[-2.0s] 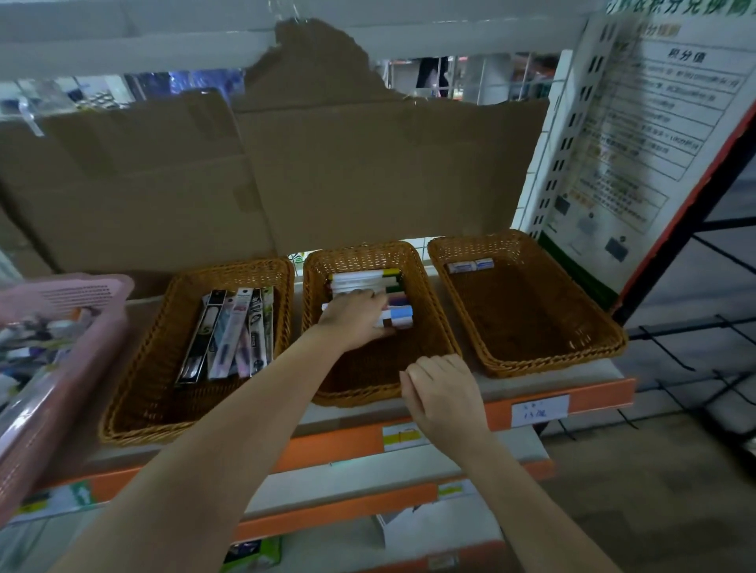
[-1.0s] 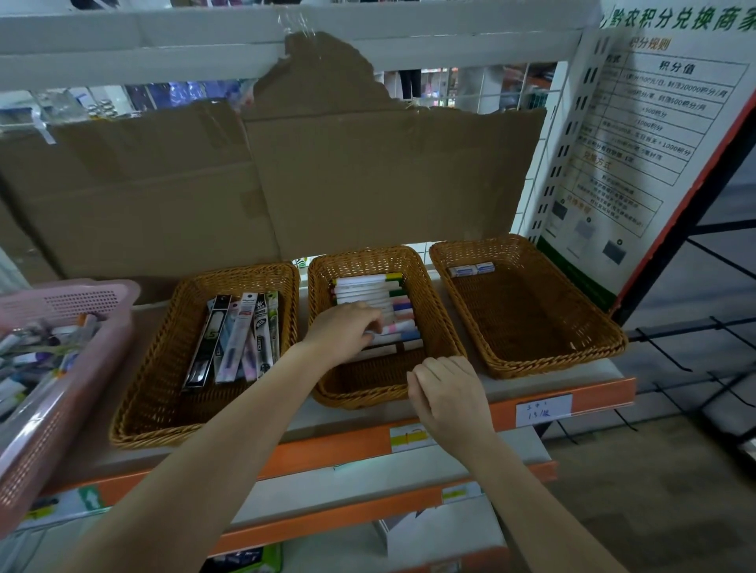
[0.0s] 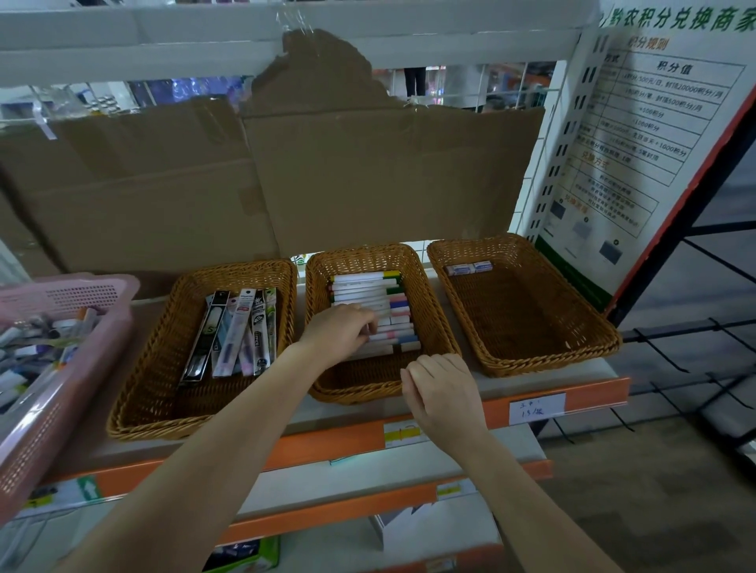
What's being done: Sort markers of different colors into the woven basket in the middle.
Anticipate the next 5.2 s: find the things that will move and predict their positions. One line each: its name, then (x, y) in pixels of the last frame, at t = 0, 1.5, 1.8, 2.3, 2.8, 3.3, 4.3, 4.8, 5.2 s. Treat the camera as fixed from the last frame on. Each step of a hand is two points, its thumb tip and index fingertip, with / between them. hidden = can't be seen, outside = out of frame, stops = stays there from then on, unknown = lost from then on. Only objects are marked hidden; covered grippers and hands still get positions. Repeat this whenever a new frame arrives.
bunch of white markers with colored caps: (384, 331) (357, 344) stops
left hand: (368, 332)/(375, 327) outside outside outside outside outside outside outside outside
right hand: (409, 362)/(413, 383) (65, 336)/(99, 343) (2, 355)/(34, 359) (37, 375)/(34, 375) outside/(7, 377) outside outside outside outside/(5, 455)

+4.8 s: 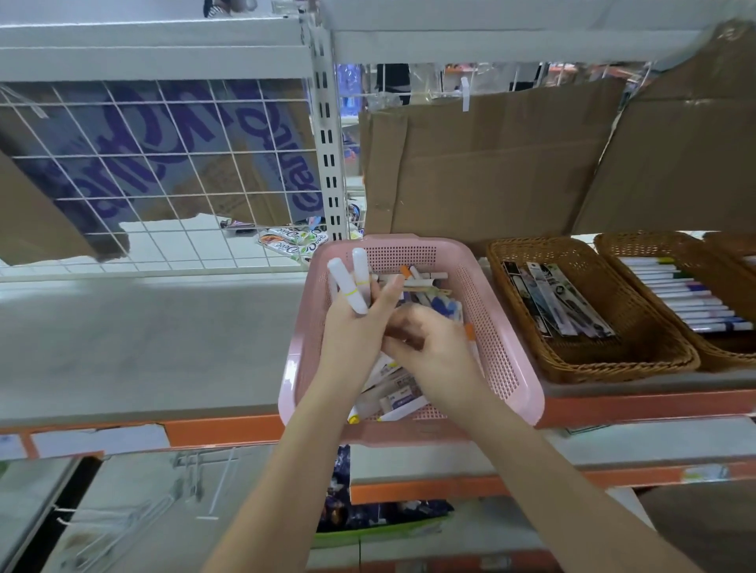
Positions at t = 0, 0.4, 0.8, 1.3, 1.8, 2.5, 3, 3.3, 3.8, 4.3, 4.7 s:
white marker with yellow band: (347, 289) (359, 291) (353, 292) (360, 294) (355, 293) (379, 297) (380, 305) (375, 303) (387, 311) (389, 312) (377, 305)
white marker with white cap: (363, 281) (369, 281) (360, 281) (363, 280) (359, 277) (382, 282) (389, 285) (377, 278) hidden hidden hidden
white marker with black cap: (452, 393) (453, 398) (440, 356) (376, 300) (370, 299) (391, 304) (391, 303) (368, 293) (382, 297) (385, 298) (374, 289)
white marker with orange cap: hidden hidden hidden hidden (464, 370) (406, 298) (402, 298) (387, 295) (398, 300) (402, 302) (393, 295)
white marker with blue band: hidden hidden hidden hidden hidden (449, 346) (449, 346) (449, 346) (442, 336) (437, 329) (454, 311)
left hand: (398, 275)/(391, 308) (386, 269)/(380, 322) (383, 276)/(366, 322) (401, 290)/(395, 314) (392, 284)/(382, 328) (429, 311)/(420, 294) (415, 307)/(421, 294) (401, 299)/(393, 319) (411, 308)/(413, 319) (412, 310)/(407, 324) (408, 301)/(393, 327)
right hand: (373, 338)/(368, 331) (432, 378)/(447, 378) (430, 379)/(450, 381) (371, 371)/(370, 359) (443, 357)/(420, 340) (407, 300)/(397, 286) (392, 309)/(390, 293) (436, 325)/(429, 321) (449, 337)/(442, 312) (459, 330)/(451, 302) (474, 319)/(482, 327)

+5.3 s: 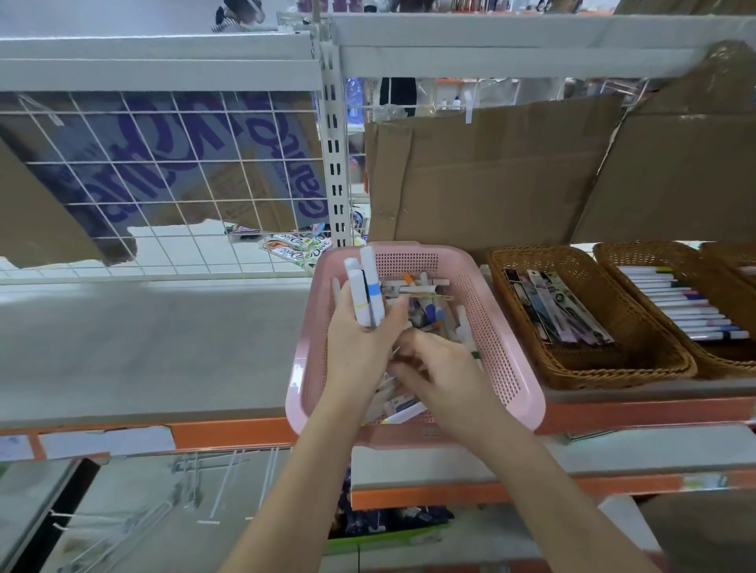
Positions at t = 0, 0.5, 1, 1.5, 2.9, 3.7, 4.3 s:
white marker with yellow band: (359, 298) (369, 300) (445, 280) (682, 270) (718, 332) hidden hidden
white marker with black cap: (370, 292) (362, 290) (436, 267) (674, 257) (722, 328) hidden hidden
white marker with orange cap: (354, 274) (373, 275) (451, 255) (692, 243) (723, 331) hidden hidden
white marker with blue band: (373, 291) (380, 293) (485, 285) outside outside (754, 330) outside
left hand: (406, 296)/(392, 290) (399, 288)/(388, 298) (465, 278)/(461, 290) (710, 259)/(706, 274) (717, 332)/(706, 310) (714, 343)/(714, 326) (733, 316)/(713, 318)
right hand: (389, 360)/(382, 352) (412, 362)/(411, 361) (508, 331)/(504, 329) (741, 312)/(730, 315) outside outside outside

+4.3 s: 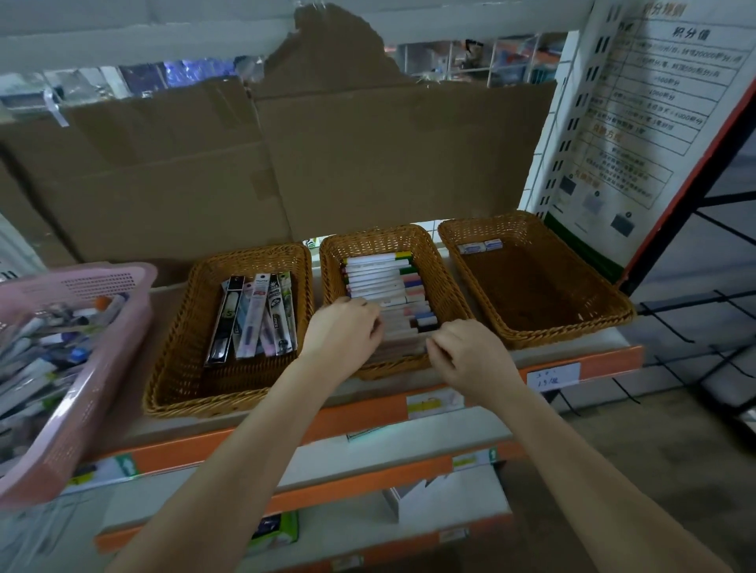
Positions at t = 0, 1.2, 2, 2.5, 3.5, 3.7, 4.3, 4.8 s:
white marker with lime tip: hidden hidden (6, 413) outside outside outside outside outside
white marker with thin dark ring: hidden hidden hidden hidden hidden hidden (39, 360) outside
left hand: (382, 312)/(379, 313) outside outside outside outside outside outside outside
right hand: (431, 337)/(443, 358) (78, 309)/(104, 304) (37, 378)/(41, 376) outside outside outside (54, 364)/(29, 352) outside

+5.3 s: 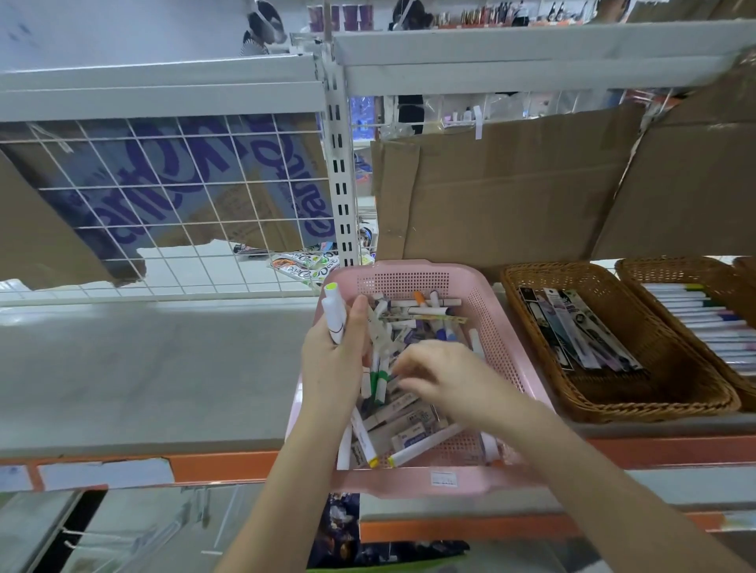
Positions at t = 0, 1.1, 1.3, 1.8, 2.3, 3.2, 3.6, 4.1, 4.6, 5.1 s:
white marker with lime tip: (335, 305) (348, 305) (342, 301) (350, 305) (355, 308) (388, 317) (377, 318) (359, 307) (360, 307) (371, 305)
white marker with thin dark ring: (334, 324) (340, 322) (338, 319) (345, 324) (346, 324) (378, 336) (364, 335) (348, 324) (349, 324) (359, 324)
white marker with printed barrel: hidden (422, 306) (386, 324) (352, 326) (355, 327) (383, 340) (367, 342) (351, 331) (351, 331) (361, 332)
white marker with yellow-green ends: (425, 444) (425, 444) (425, 444) (425, 444) (428, 436) (406, 334) (380, 325) (362, 313) (363, 312) (373, 310)
white marker with yellow end: (364, 438) (364, 438) (364, 438) (364, 438) (364, 438) (364, 438) (364, 438) (364, 438) (435, 352) (383, 313)
left hand: (358, 297)/(361, 348) (377, 296)/(352, 347) (373, 293)/(371, 339) (382, 305)/(383, 348) (386, 309)/(361, 350) (437, 346)/(431, 319) (397, 330)/(407, 331) (379, 313)/(373, 343) (404, 314)/(377, 345) (410, 323)/(392, 325)
right hand: (392, 379)/(386, 370) (456, 336)/(448, 326) (404, 379)/(399, 370) (410, 385)/(401, 372) (445, 421)/(436, 417) (407, 328)/(396, 306) (385, 332)/(386, 316) (423, 388)/(406, 377) (455, 366)/(449, 360) (383, 373)/(379, 362)

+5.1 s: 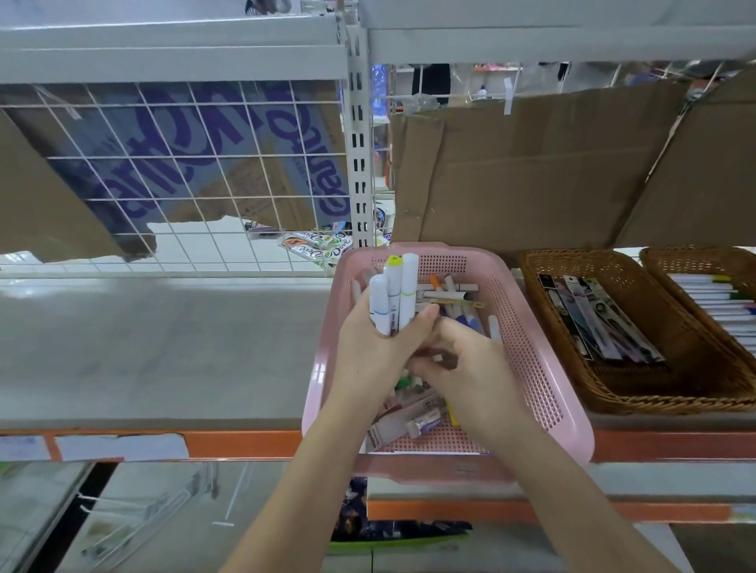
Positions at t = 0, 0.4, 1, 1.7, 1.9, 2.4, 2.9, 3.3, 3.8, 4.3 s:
white marker with lime tip: (393, 287) (370, 283) (376, 264) (748, 274) outside outside outside outside (706, 263) (710, 274)
white marker with thin dark ring: (380, 306) (363, 302) (370, 275) (734, 286) outside outside outside outside (700, 264) (705, 277)
white marker with printed barrel: (383, 314) (374, 307) (384, 287) (752, 307) outside outside outside outside (702, 269) (707, 281)
white marker with yellow-green ends: (396, 292) (372, 287) (379, 273) outside outside outside outside outside (733, 261) (736, 272)
white marker with yellow end: (408, 295) (386, 286) (393, 268) outside outside outside outside outside (725, 268) (731, 279)
left hand: (434, 307)/(415, 308) (398, 296)/(397, 309) (397, 291)/(392, 279) (753, 312)/outside outside outside outside outside (704, 276)/(688, 257) (723, 288)/(701, 249)
right hand: (403, 357)/(400, 346) (421, 355)/(414, 340) (451, 367)/(455, 368) outside outside outside outside outside outside outside

